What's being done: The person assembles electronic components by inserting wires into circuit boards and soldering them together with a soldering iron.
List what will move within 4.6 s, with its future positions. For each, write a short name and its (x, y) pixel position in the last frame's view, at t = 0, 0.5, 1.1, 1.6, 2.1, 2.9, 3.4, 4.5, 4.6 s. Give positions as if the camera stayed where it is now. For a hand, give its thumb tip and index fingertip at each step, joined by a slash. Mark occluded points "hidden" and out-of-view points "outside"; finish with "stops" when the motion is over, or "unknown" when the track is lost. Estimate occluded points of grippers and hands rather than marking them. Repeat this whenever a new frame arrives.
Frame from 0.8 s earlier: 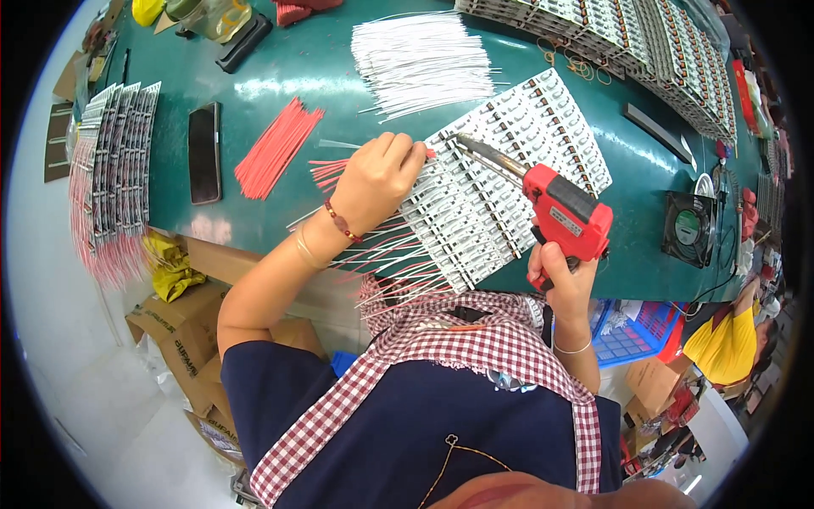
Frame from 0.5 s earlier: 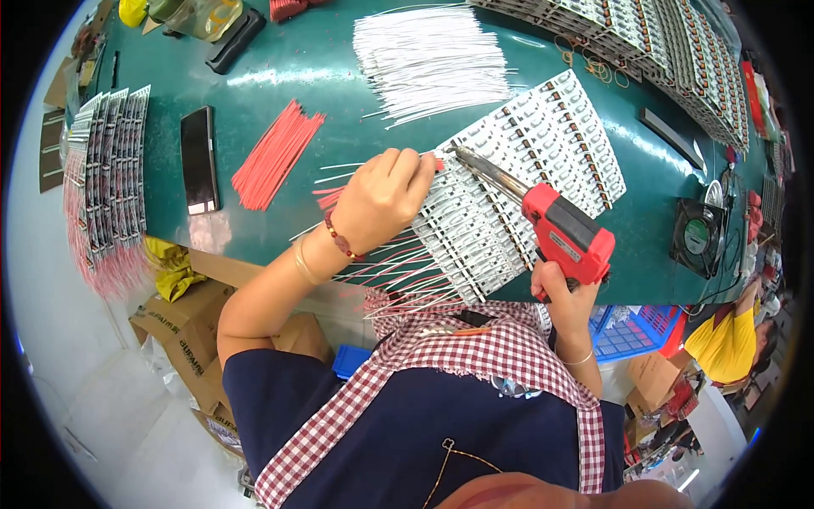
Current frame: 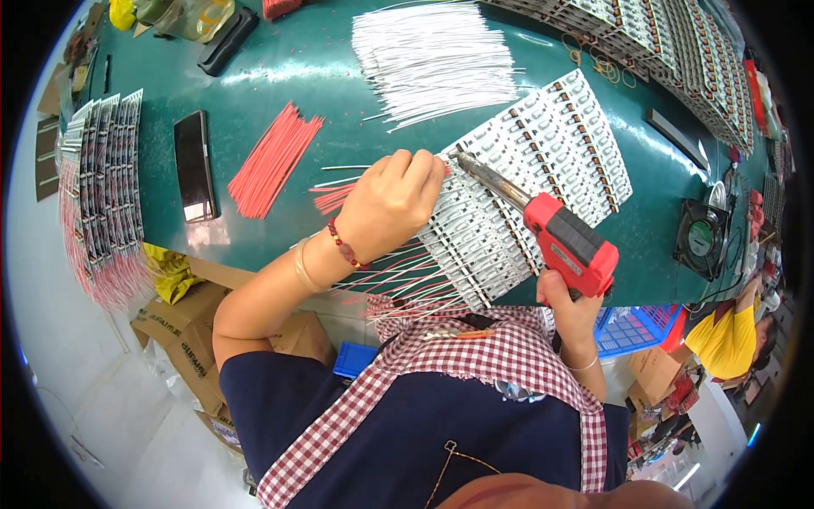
red soldering gun: (563, 242) (576, 248) (582, 266) (563, 264) (570, 266) (570, 273) (562, 273) (572, 285) (568, 285)
small bunch of red wires: (337, 197) (338, 203) (340, 216) (344, 220) (346, 221) (354, 222) (353, 225) (361, 235) (361, 235)
left hand: (429, 180)/(434, 162) (428, 182)/(435, 165) (428, 194)/(444, 171) (435, 193)/(444, 174) (439, 191)/(443, 176) (438, 209)/(455, 186) (437, 208)/(456, 185) (447, 215)/(462, 195) (448, 216)/(463, 196)
right hand: (535, 277)/(543, 256) (546, 282)/(549, 271) (567, 300)/(554, 263) (545, 293)/(542, 271) (551, 300)/(545, 274) (554, 302)/(544, 282) (543, 302)/(539, 296) (552, 315)/(547, 290) (551, 313)/(545, 292)

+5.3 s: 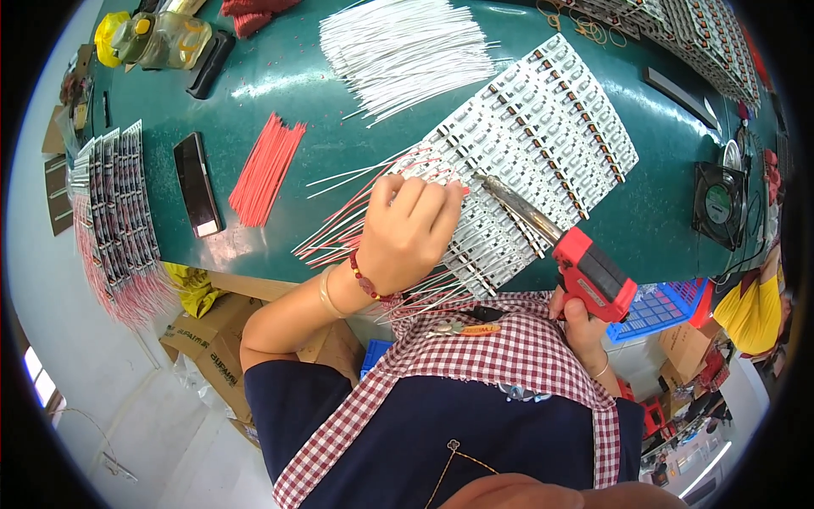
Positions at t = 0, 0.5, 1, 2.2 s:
small bunch of red wires: (352, 234) (341, 215) (348, 243) (366, 250)
left hand: (443, 208)/(455, 186) (422, 203)/(438, 189) (433, 212)/(449, 194) (448, 201)/(458, 194)
right hand: (569, 304)/(561, 272) (574, 308)/(567, 269) (575, 306)/(567, 267) (550, 305)/(552, 294)

